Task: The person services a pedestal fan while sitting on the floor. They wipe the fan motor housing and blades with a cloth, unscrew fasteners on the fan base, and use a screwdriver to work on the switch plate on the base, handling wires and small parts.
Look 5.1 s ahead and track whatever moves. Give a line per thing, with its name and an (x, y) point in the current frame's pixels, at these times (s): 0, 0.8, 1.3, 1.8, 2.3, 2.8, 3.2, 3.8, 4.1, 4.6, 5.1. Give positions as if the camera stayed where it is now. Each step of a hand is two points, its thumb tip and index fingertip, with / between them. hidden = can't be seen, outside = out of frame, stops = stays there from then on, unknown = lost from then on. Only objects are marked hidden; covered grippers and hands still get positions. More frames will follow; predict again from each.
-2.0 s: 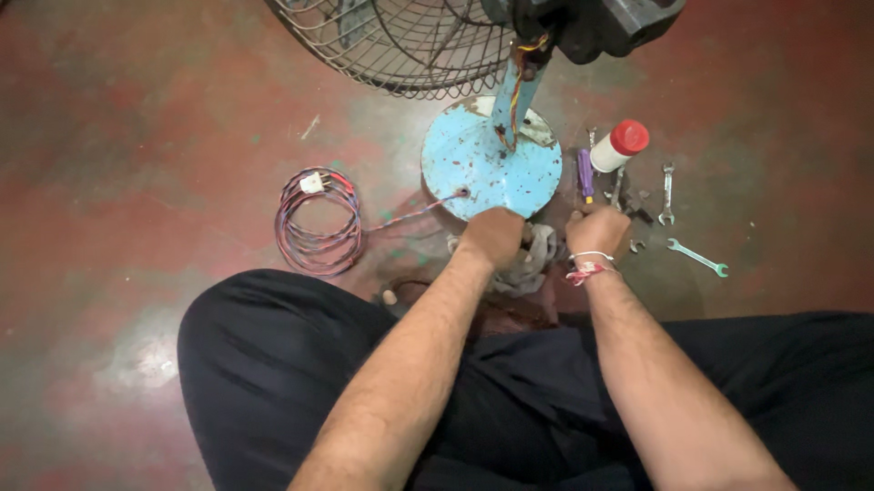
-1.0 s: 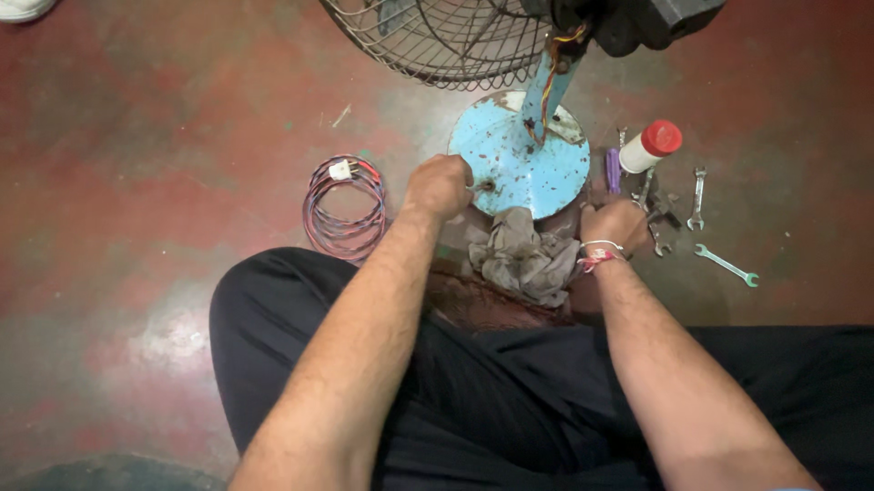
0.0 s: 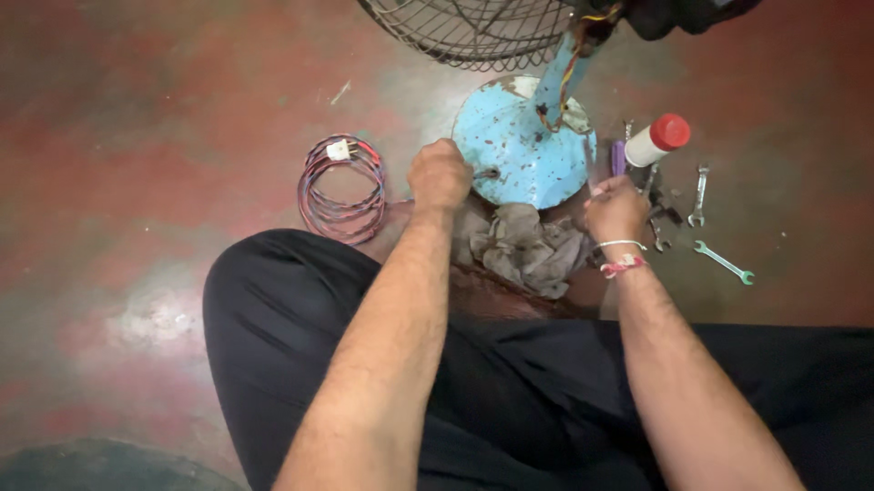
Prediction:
flat metal scraper blade: (593, 166) (525, 183) (518, 185) (515, 188) (516, 187) (515, 187) (514, 185) (511, 182) stops
left hand: (470, 166)/(456, 159) (496, 187)/(464, 162) (491, 188)/(462, 163) (486, 192)/(457, 137) (489, 191)/(458, 134) (488, 191)/(462, 141) stops
right hand: (595, 183)/(595, 187) (544, 201)/(536, 185) (527, 206)/(522, 192) (527, 212)/(520, 193) (529, 215)/(521, 196) (526, 211)/(519, 195) (527, 212)/(521, 194) (528, 199)/(520, 188) (528, 198)/(520, 186) (530, 201)/(523, 187) (536, 191)/(517, 177)

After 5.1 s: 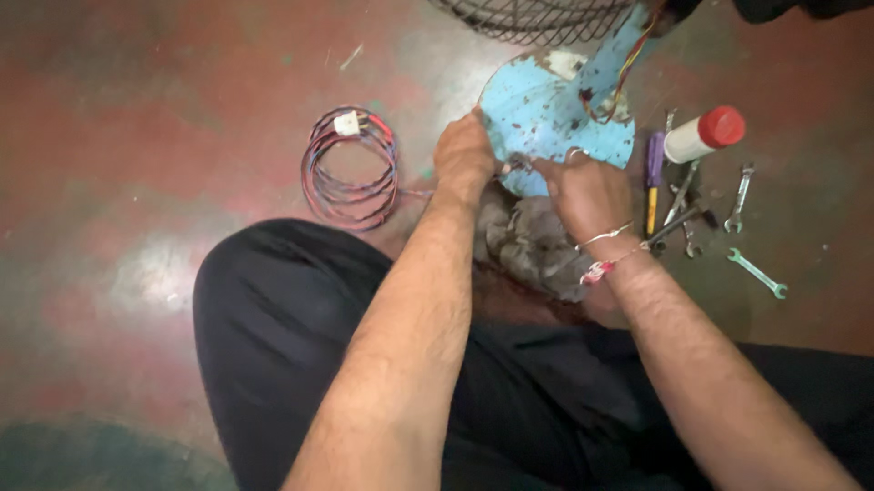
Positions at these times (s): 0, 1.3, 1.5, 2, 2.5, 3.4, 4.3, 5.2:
flat metal scraper blade: (530, 162) (534, 152) (526, 156) (537, 152) (534, 174) (524, 174) stops
left hand: (502, 175)/(477, 117) (494, 176)/(476, 123) (494, 177)/(478, 124) (496, 181)/(480, 121) (500, 150)/(482, 124) (499, 145)/(481, 130) (503, 143)/(478, 126) (506, 143)/(478, 126)
right hand: (556, 178)/(536, 161) (562, 161)/(532, 155) (561, 164)/(532, 156) (561, 164)/(549, 157) (550, 188)/(545, 179) (538, 186)/(532, 180) (538, 203)/(532, 186) (532, 201)/(529, 190)

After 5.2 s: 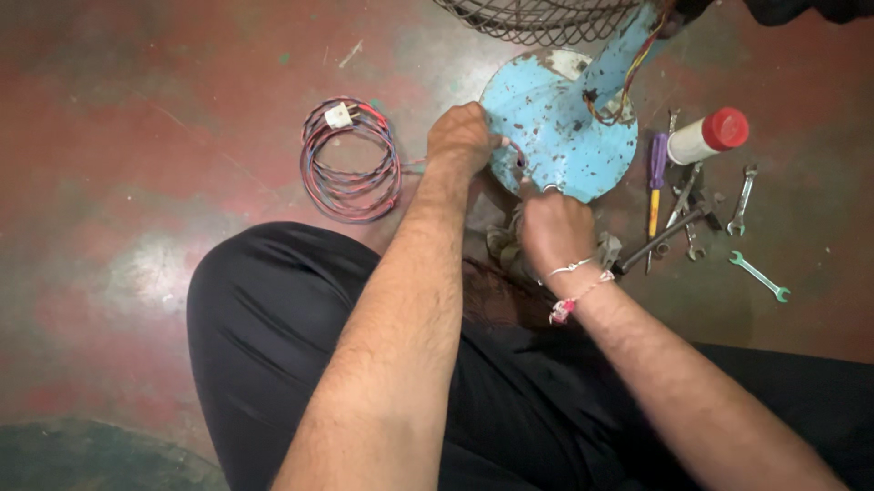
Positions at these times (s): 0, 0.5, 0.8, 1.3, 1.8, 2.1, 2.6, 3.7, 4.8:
right hand: (533, 201)/(530, 190) (531, 196)/(526, 180) (533, 204)/(522, 173) (531, 198)/(524, 174) (529, 199)/(519, 171) (529, 197)/(518, 170) (526, 194)/(530, 199) (534, 206)/(522, 177) (530, 205)/(523, 194)

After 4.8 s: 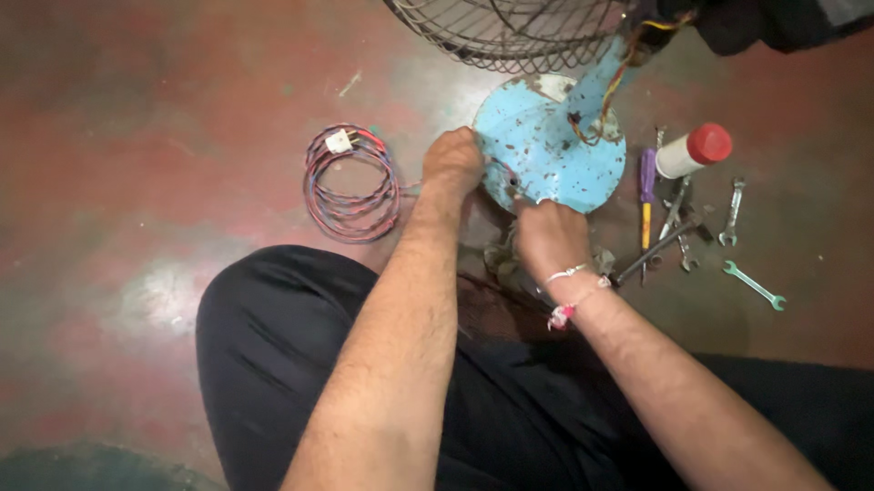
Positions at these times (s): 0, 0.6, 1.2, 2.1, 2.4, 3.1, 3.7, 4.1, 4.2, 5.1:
flat metal scraper blade: (516, 195) (527, 194) (540, 198) (542, 200) (540, 204) (558, 189) stops
right hand: (528, 221)/(520, 210) (550, 209)/(531, 199) (568, 212)/(549, 200) (556, 226)/(548, 207) (545, 230)/(545, 223) (564, 197)/(564, 182) (565, 196)/(560, 186) (567, 196)/(562, 187) (566, 198)/(561, 189) (565, 198)/(560, 181)

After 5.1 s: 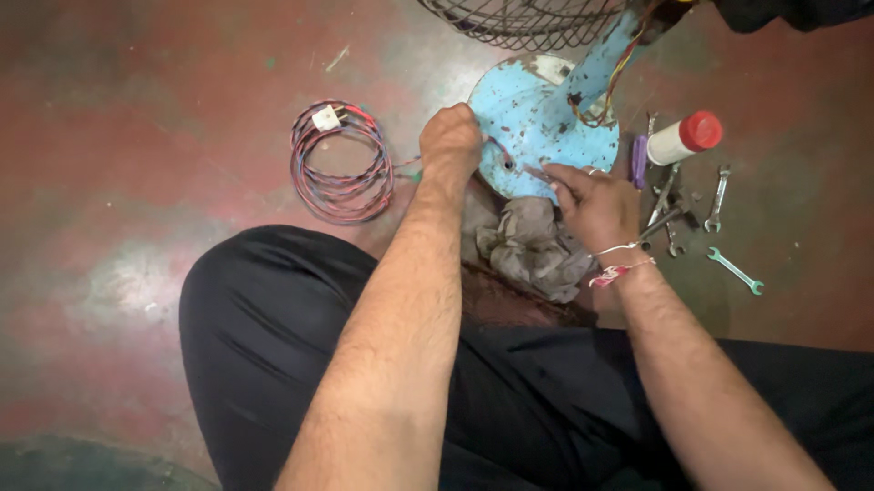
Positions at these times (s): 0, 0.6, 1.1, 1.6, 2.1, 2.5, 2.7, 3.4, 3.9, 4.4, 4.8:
right hand: (554, 185)/(549, 167) (556, 172)/(543, 169) (552, 173)/(536, 170) (545, 177)/(541, 172) (551, 181)/(539, 160) (548, 178)/(532, 163) (545, 187)/(527, 172) (548, 177)/(532, 163) (543, 179)/(527, 166) (542, 188)/(522, 174) (540, 181)/(525, 165)

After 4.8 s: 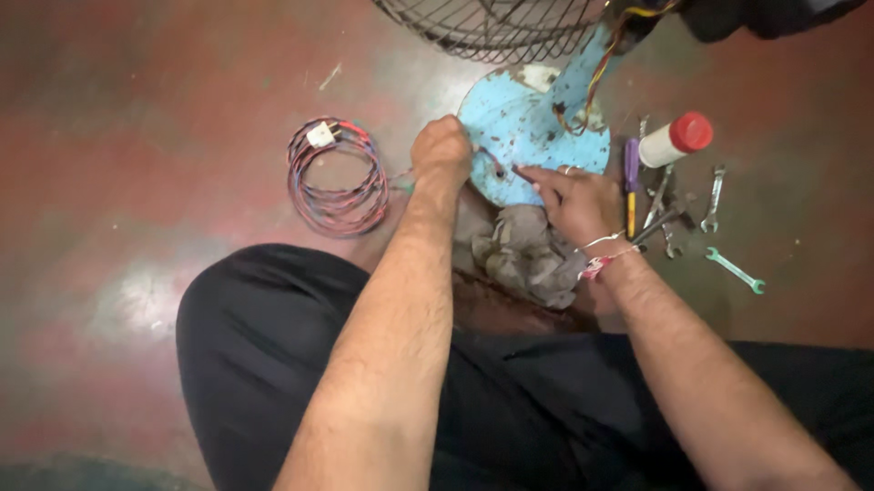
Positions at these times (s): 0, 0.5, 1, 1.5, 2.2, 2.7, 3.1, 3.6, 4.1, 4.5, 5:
grey cloth rag: (526, 255) (526, 255) (526, 255) (526, 255) (544, 259) (529, 207) (527, 213) (542, 207) (517, 190) (518, 208) (509, 204)
flat metal scraper blade: (526, 173) (526, 177) (516, 185) (515, 183) (553, 172) (546, 169) (546, 169) (561, 170) (559, 142) (545, 135) (541, 150)
left hand: (472, 145)/(459, 139) (473, 145)/(458, 137) (478, 142)/(461, 133) (474, 141)/(459, 136) (523, 233)/(505, 203) (500, 142)/(486, 120) (510, 182)/(507, 186) (529, 150)/(513, 100) (484, 121)/(493, 114) (487, 156)/(496, 147) (489, 163)/(479, 145)
right hand: (537, 187)/(522, 171) (543, 189)/(520, 174) (530, 194)/(512, 181) (532, 192)/(514, 179) (553, 181)/(565, 180) (549, 178)/(559, 178) (548, 178)/(560, 176) (557, 173)/(566, 170) (567, 162)/(578, 160) (557, 150)/(567, 141) (544, 161)/(545, 158)

